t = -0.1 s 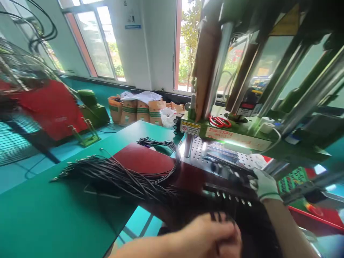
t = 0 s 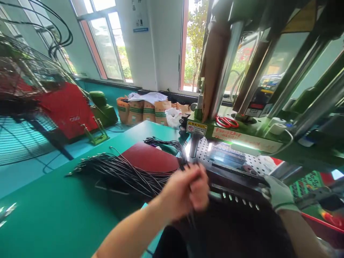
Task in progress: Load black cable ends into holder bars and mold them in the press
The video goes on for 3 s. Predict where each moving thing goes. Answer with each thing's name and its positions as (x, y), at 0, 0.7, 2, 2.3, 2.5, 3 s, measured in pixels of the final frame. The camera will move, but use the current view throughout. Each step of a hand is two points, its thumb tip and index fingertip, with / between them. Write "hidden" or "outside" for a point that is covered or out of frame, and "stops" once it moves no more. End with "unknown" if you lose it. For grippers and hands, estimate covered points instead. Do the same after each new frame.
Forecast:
slotted metal holder bar: (236, 193) (236, 193) (240, 158) hidden hidden hidden
slotted metal holder bar: (238, 173) (232, 179) hidden hidden hidden hidden
bunch of black cables with molded ends: (189, 188) (157, 143) stops
bunch of black cables with metal plugs: (239, 206) (239, 206) (239, 182) (229, 172) stops
left hand: (200, 167)/(199, 176) (157, 141)/(158, 142) (243, 177)/(244, 181) (234, 165)/(236, 168) (231, 164)/(234, 167) (224, 156)/(220, 155)
right hand: (263, 176)/(263, 176) (265, 194)/(258, 187) (247, 148)/(247, 148) unknown

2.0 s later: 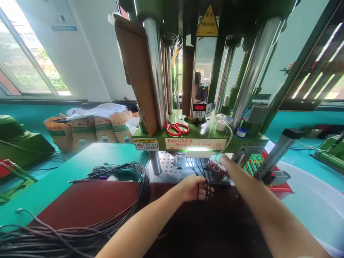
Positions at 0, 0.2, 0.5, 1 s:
bunch of black cables with metal plugs: (205, 185) (196, 176) stops
left hand: (207, 179)/(208, 183) (198, 168)/(200, 170) (196, 167)/(199, 170) (189, 160)/(186, 160)

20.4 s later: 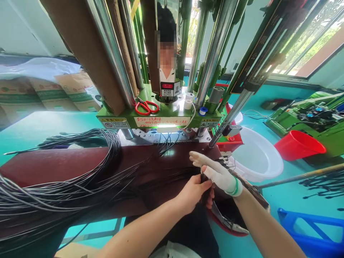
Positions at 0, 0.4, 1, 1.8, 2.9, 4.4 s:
slotted metal holder bar: hidden hidden (195, 152) (201, 156) (197, 157) (198, 155)
bunch of black cables with metal plugs: (205, 179) (180, 176) (178, 177) (195, 174) (191, 169) (177, 162)
left hand: (216, 179)/(212, 186) (187, 173)/(186, 179) (186, 175)/(183, 180) (204, 176)/(196, 181) (201, 171)/(194, 176) (185, 159)/(186, 163)
right hand: (205, 165)/(193, 154) (193, 145)/(188, 138) (205, 169)/(206, 170) (209, 171)/(202, 168) (208, 172)/(202, 163) (209, 173)/(204, 163)

